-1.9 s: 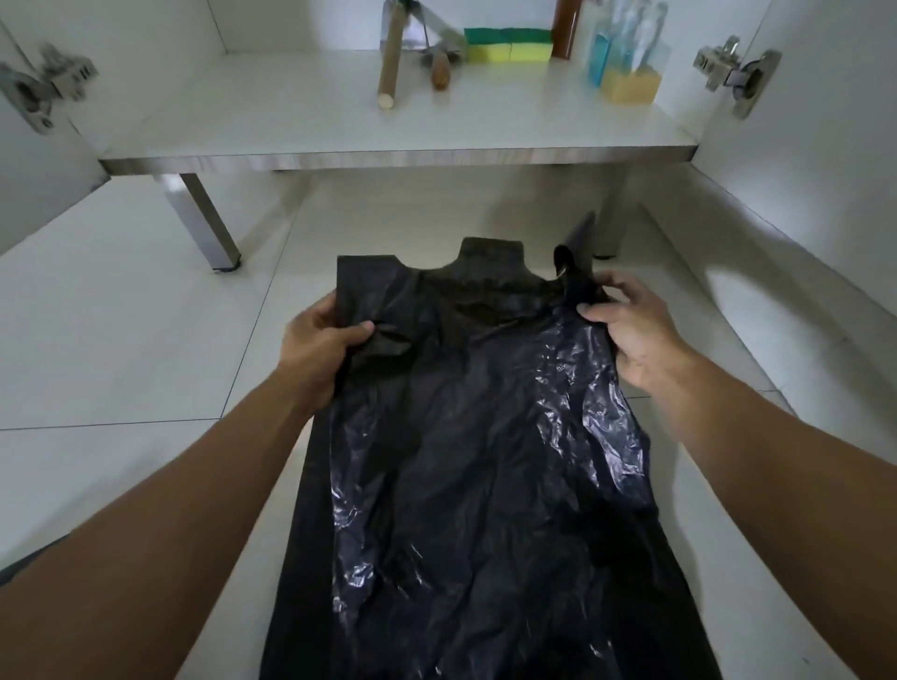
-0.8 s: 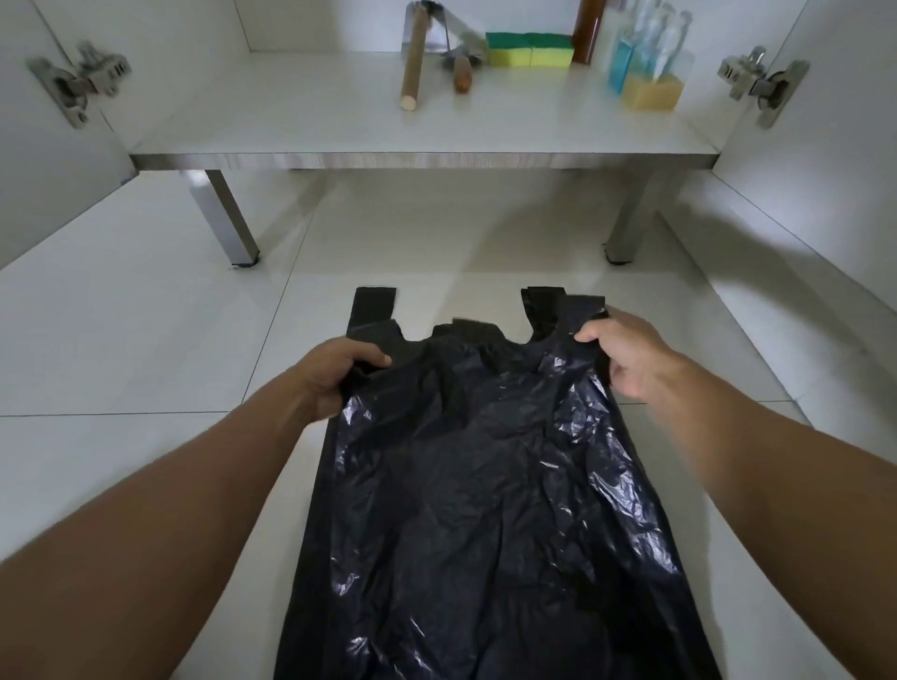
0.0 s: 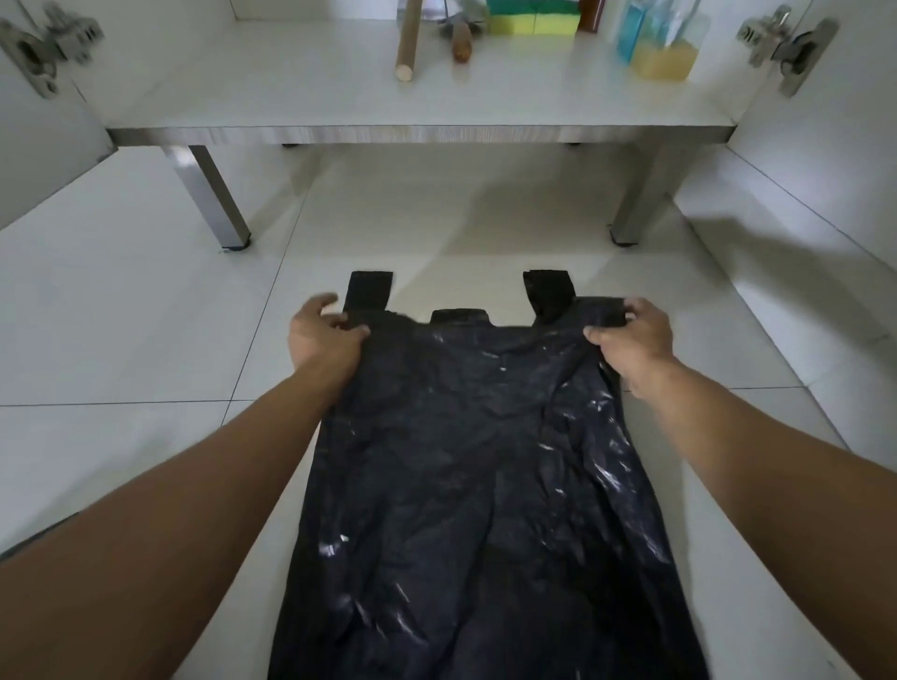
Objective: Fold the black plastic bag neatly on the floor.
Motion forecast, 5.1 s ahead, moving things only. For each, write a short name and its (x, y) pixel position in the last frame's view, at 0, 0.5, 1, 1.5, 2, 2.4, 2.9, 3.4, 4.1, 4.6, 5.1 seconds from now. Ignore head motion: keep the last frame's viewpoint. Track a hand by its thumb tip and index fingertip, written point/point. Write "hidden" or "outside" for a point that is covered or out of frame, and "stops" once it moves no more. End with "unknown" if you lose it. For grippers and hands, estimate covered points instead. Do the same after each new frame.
left hand: (368, 333)/(336, 300) (357, 354)/(329, 297) (358, 377)/(334, 358) (382, 391)/(336, 360) (368, 392)/(341, 362) (428, 460)/(395, 387) (376, 602)/(351, 502) outside/(297, 626) outside/(369, 658) outside/(361, 659) outside/(442, 624)
right hand: (586, 329)/(604, 312) (582, 330)/(589, 280) (566, 376)/(602, 333) (598, 378)/(614, 351) (575, 373)/(582, 334) (567, 424)/(591, 385) outside/(505, 599) outside outside outside outside/(516, 642)

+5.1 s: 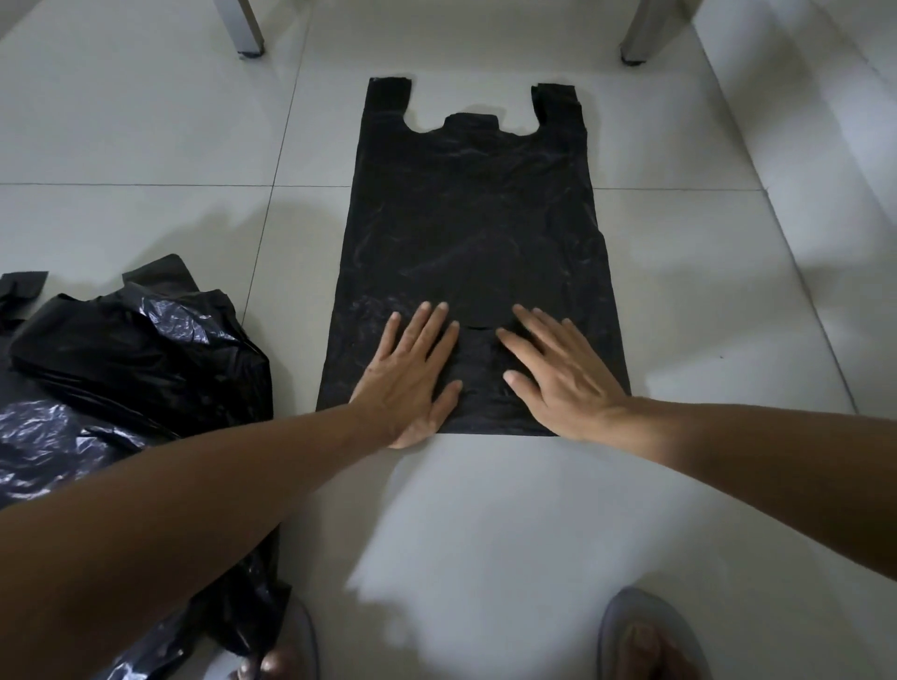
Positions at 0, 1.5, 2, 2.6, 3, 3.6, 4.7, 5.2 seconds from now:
left hand: (462, 378)/(454, 319) (428, 311)/(403, 259) (450, 268)/(441, 221) (426, 230)/(407, 186) (427, 230)/(410, 187) (441, 161)/(428, 125) (484, 172)/(471, 134) (484, 170)/(471, 130)
right hand: (510, 371)/(504, 336) (523, 296)/(545, 257) (492, 250)/(508, 211) (520, 224)/(546, 191) (502, 185)/(521, 155) (507, 183)/(528, 152) (507, 176)/(530, 149) (552, 85)/(583, 81)

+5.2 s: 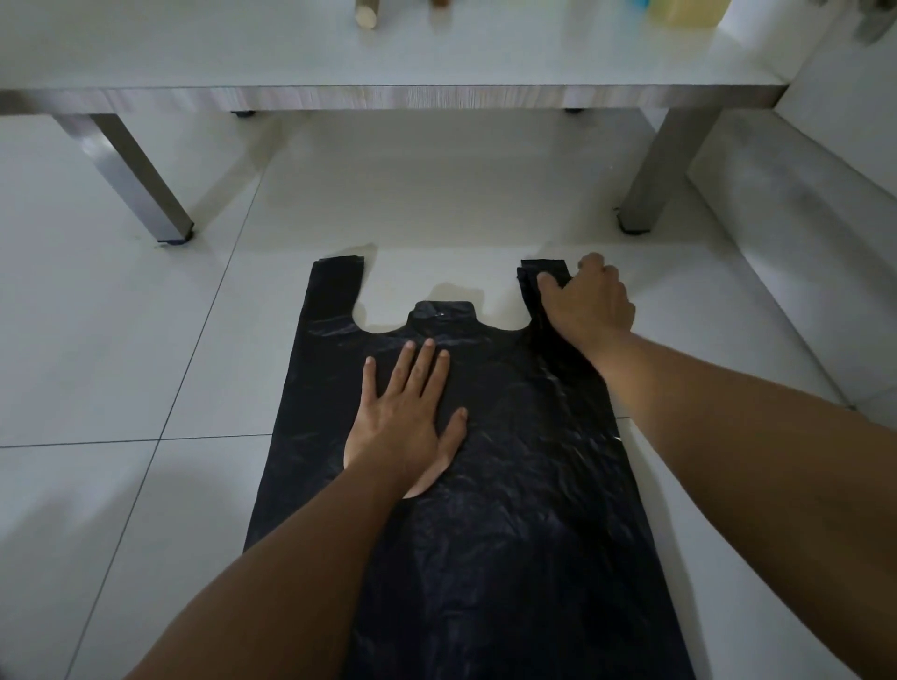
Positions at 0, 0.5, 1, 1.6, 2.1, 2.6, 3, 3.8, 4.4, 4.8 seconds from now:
black plastic bag: outside outside outside outside outside outside outside outside outside (139, 661)
left hand: (463, 403)/(443, 343) (464, 403)/(442, 341) (464, 402)/(442, 340) (463, 403)/(439, 342) (456, 401)/(437, 345) (349, 487)/(317, 436) outside outside outside outside
right hand: (545, 277)/(582, 266) (540, 258)/(573, 263) (587, 250)/(602, 215) (506, 327)/(533, 286) (498, 377)/(520, 331) (418, 416)/(436, 349) (93, 664)/(181, 528) outside outside (52, 395)/(35, 418)

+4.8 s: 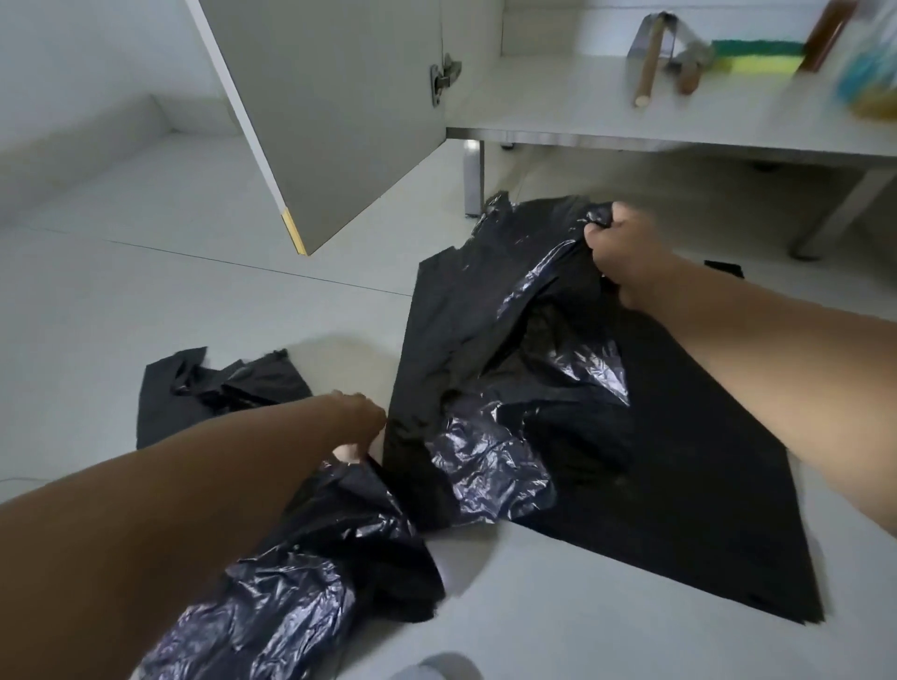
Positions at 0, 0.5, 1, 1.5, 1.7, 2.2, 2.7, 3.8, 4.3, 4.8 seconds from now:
black plastic bag: (512, 365) (606, 364) (616, 381) (643, 378) (666, 332) (672, 331) (657, 375) (645, 405) stops
left hand: (354, 446)/(372, 422) (508, 427)/(478, 406) (523, 437)/(467, 390) (534, 388)/(520, 391) (572, 305)/(576, 304) (555, 366)/(552, 359) (535, 400)/(527, 383) (515, 477)/(495, 431) (509, 489)/(495, 434) (529, 469)/(522, 401)
right hand: (587, 222)/(586, 226) (732, 264)/(718, 254) (693, 438)/(712, 423) (707, 426)/(728, 417) (765, 333)/(787, 320) (785, 396)/(809, 380) (793, 459)/(824, 436) (803, 591)/(809, 532) (805, 610)/(815, 559) (807, 591)/(821, 508)

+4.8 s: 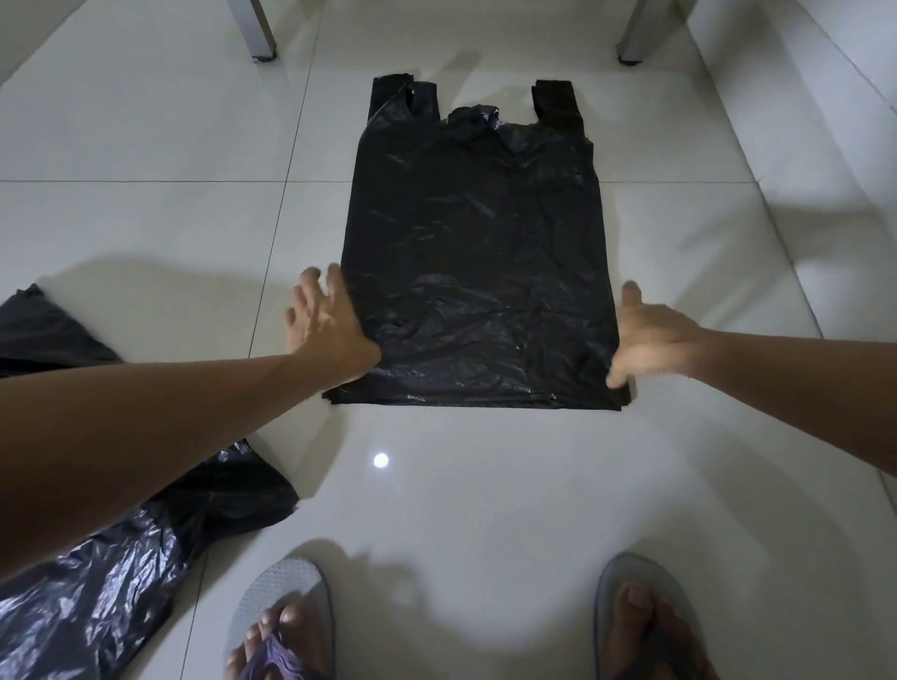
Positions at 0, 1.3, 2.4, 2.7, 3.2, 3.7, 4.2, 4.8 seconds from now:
left hand: (362, 347)/(339, 277) (442, 342)/(427, 284) (460, 302)/(437, 256) (441, 256)/(431, 213) (467, 214)/(453, 170) (452, 217)/(436, 178) (450, 223)/(431, 184) (482, 213)/(465, 170)
right hand: (614, 383)/(627, 310) (531, 333)/(552, 291) (522, 283)/(544, 247) (522, 283)/(544, 246) (487, 228)/(493, 193) (510, 202)/(528, 170) (523, 219)/(540, 186) (514, 221)/(532, 186)

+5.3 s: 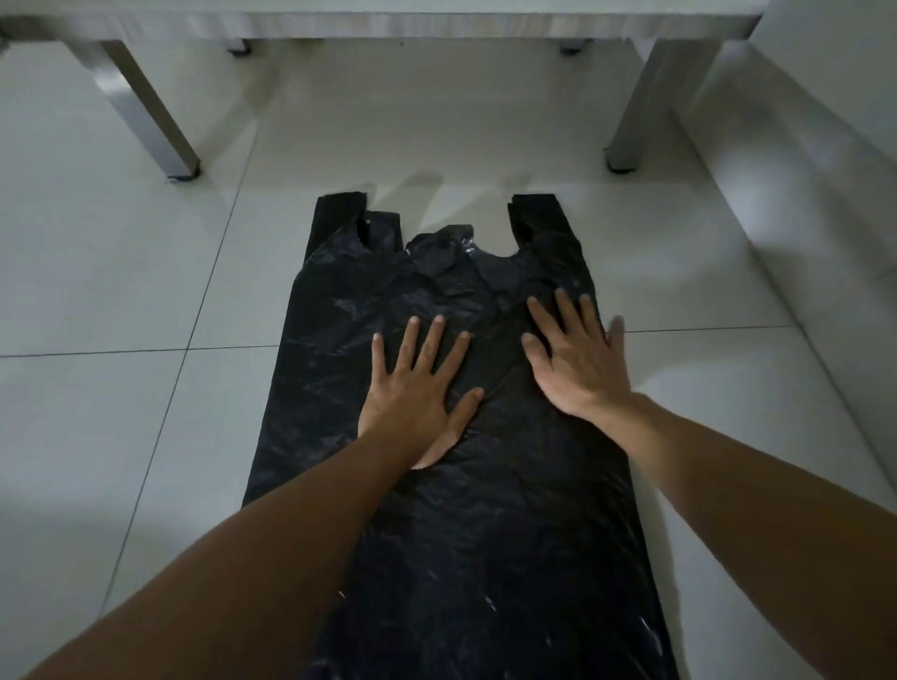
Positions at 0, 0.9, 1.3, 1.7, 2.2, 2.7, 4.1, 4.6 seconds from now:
black plastic bag: (455, 463) (449, 443) (444, 435) (436, 436) (449, 433) stops
left hand: (480, 386)/(464, 326) (482, 384)/(460, 321) (479, 384)/(457, 322) (479, 385)/(459, 323) (472, 381)/(442, 317) (423, 338)/(415, 298) (422, 317)/(411, 266) (416, 338)/(398, 287)
right hand: (527, 333)/(534, 296) (457, 212)/(469, 215) (431, 207)/(424, 204) (323, 197)/(333, 198) (450, 227)/(436, 214) (460, 307)/(462, 273) (450, 313)/(471, 266) (449, 313)/(469, 269)

